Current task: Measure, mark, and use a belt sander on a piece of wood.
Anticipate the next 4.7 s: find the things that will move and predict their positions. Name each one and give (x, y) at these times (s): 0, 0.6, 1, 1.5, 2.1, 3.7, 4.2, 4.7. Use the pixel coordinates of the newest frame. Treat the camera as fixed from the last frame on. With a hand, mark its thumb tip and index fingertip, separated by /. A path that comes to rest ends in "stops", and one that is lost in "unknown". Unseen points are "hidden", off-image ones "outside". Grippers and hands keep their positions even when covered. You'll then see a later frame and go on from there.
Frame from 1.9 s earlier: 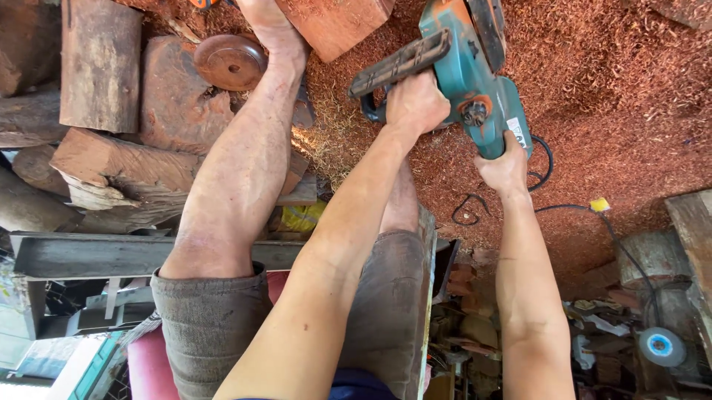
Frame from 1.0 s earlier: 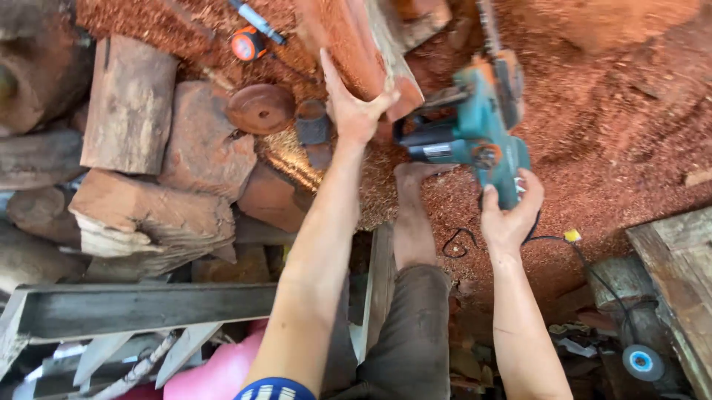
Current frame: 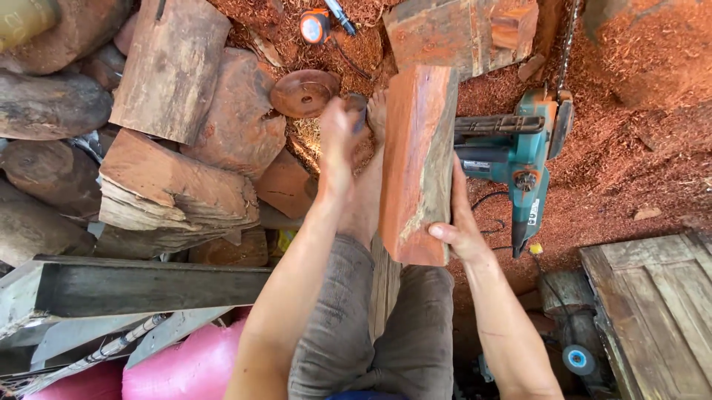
reddish wood block with bark edge: (419, 164) (441, 203) (429, 227) (410, 89) (423, 40) (417, 2) stops
left hand: (346, 124)/(339, 106) (405, 265)/(400, 165) (406, 233)/(421, 184) (409, 115)/(458, 83) (392, 22)/outside (421, 94)/(363, 43) (367, 244)/(335, 214) (421, 244)/(383, 207)
right hand: (431, 229)/(451, 149) (434, 264)/(460, 165) (419, 272)/(463, 182) (476, 138)/(433, 108) (463, 127)/(476, 113) (426, 230)/(435, 219) unknown

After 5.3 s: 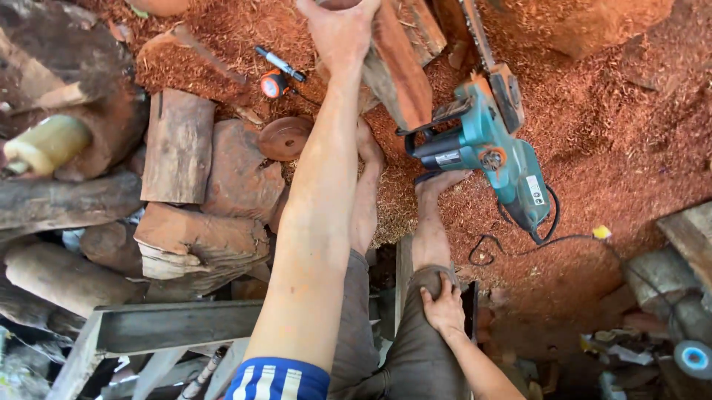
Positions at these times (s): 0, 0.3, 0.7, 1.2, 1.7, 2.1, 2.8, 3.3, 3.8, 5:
reddish wood block with bark edge: (389, 58) (344, 57) (345, 90) (350, 104) (369, 59) (372, 63) (332, 73) (336, 69) (382, 55) (381, 62)
left hand: outside (365, 87)/(282, 58) (367, 161)/(297, 133) (334, 114)/(349, 103) (377, 80)/(350, 61) (381, 88)/(356, 71) (336, 80)/(318, 76) (333, 83)/(325, 72) (369, 66)/(349, 48) (328, 304)/(324, 295)
right hand: (423, 290)/(445, 272) (414, 260)/(431, 244) (325, 78)/(338, 35) (325, 166)/(366, 109) (383, 102)/(388, 49) (387, 106)/(394, 58) (367, 94)/(386, 56) (353, 113)/(372, 62) (382, 103)/(399, 43) (416, 264)/(431, 233)

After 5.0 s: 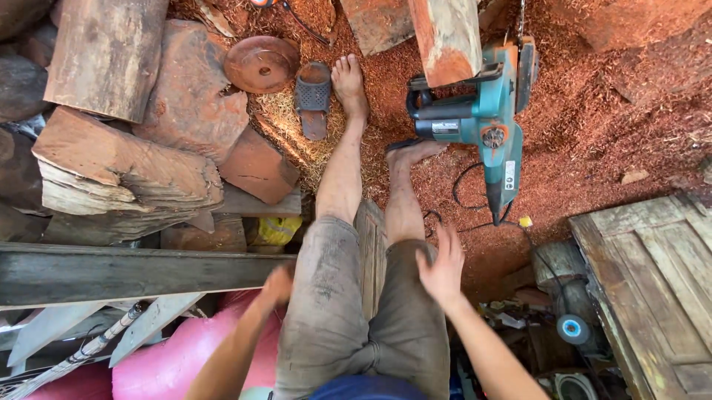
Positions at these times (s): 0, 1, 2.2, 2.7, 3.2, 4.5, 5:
teal electric chainsaw: (496, 102) (496, 102) (496, 102) (496, 102) (496, 102) (480, 190) (463, 186)
reddish wood block with bark edge: (446, 31) (446, 31) (446, 31) (435, 39) (424, 47) (448, 54) (488, 93)
left hand: (306, 275)/(300, 263) (367, 255)/(341, 213) (342, 215)/(328, 174) unknown
right hand: (420, 253)/(442, 225) (406, 265)/(438, 242) (379, 247)/(413, 228) (425, 177)/(469, 159) (410, 229)/(429, 208) (476, 208)/(469, 197) (441, 220)/(434, 213)

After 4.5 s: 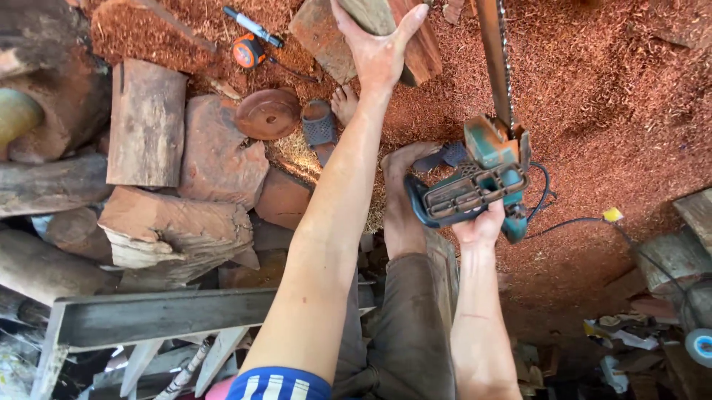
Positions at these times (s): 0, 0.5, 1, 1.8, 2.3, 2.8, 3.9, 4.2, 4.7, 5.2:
teal electric chainsaw: (495, 164) (474, 160) (472, 163) (458, 133) (455, 130) (457, 129) (453, 134) (452, 134) (447, 144) (447, 144)
reddish wood block with bark edge: (395, 24) (443, 40) stops
left hand: (418, 19)/(331, 1) (463, 264)/(442, 248) (502, 212)/(449, 182) (482, 178)/(449, 179) (479, 177)/(456, 174) (475, 176)/(457, 173) (480, 178)/(458, 171) (480, 180)/(457, 174) (479, 185)/(445, 163) (481, 185)/(447, 166)
right hand: (491, 186)/(481, 176) (456, 208)/(447, 202) (431, 238)/(444, 203) (465, 213)/(484, 199) (460, 207)/(473, 196) (460, 208)/(471, 198) (458, 209)/(470, 199) stops

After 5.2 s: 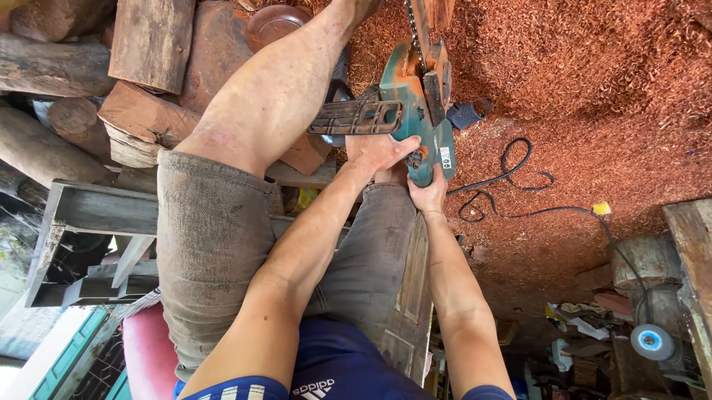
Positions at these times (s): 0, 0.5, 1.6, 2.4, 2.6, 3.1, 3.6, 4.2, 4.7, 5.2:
teal electric chainsaw: (414, 109) (413, 126) (393, 91) (402, 87) stops
reddish wood block with bark edge: (437, 13) outside hidden outside stops
left hand: (418, 143)/(396, 123) (412, 162)/(391, 125) (398, 129)/(380, 110) (398, 118)/(383, 105) stops
right hand: (407, 175)/(424, 166) outside unknown

